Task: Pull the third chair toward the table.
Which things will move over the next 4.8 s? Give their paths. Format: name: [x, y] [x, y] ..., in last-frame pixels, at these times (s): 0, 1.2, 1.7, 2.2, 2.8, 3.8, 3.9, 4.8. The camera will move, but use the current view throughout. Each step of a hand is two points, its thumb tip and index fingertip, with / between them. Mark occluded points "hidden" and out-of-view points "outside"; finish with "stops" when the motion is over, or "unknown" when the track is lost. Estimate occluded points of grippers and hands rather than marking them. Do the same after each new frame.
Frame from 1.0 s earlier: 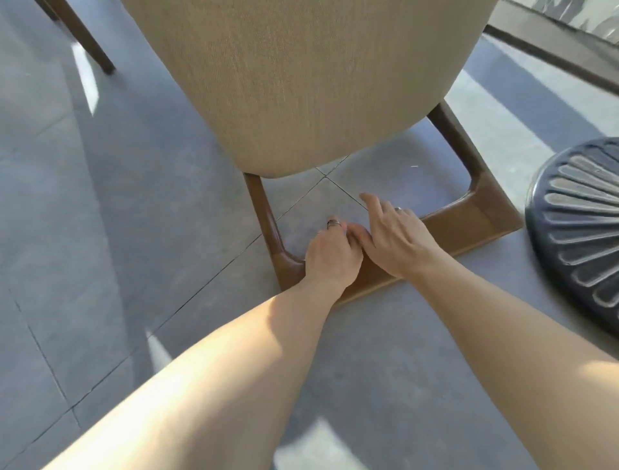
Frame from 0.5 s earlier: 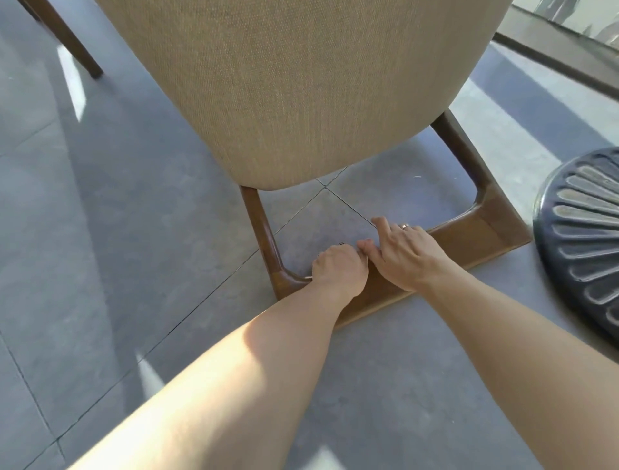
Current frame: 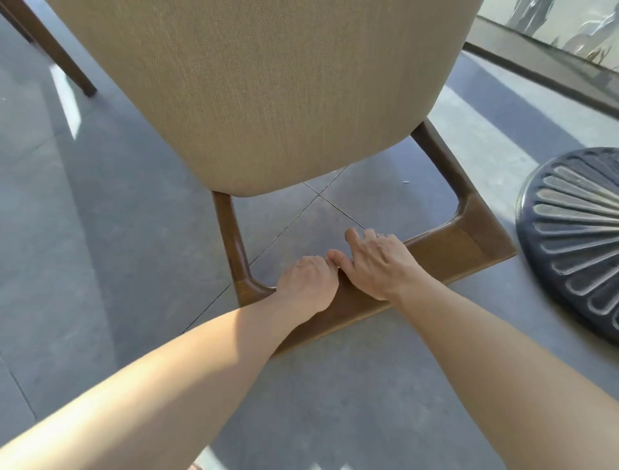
right hand: [330, 248]/[352, 237] outside/[206, 21] unknown

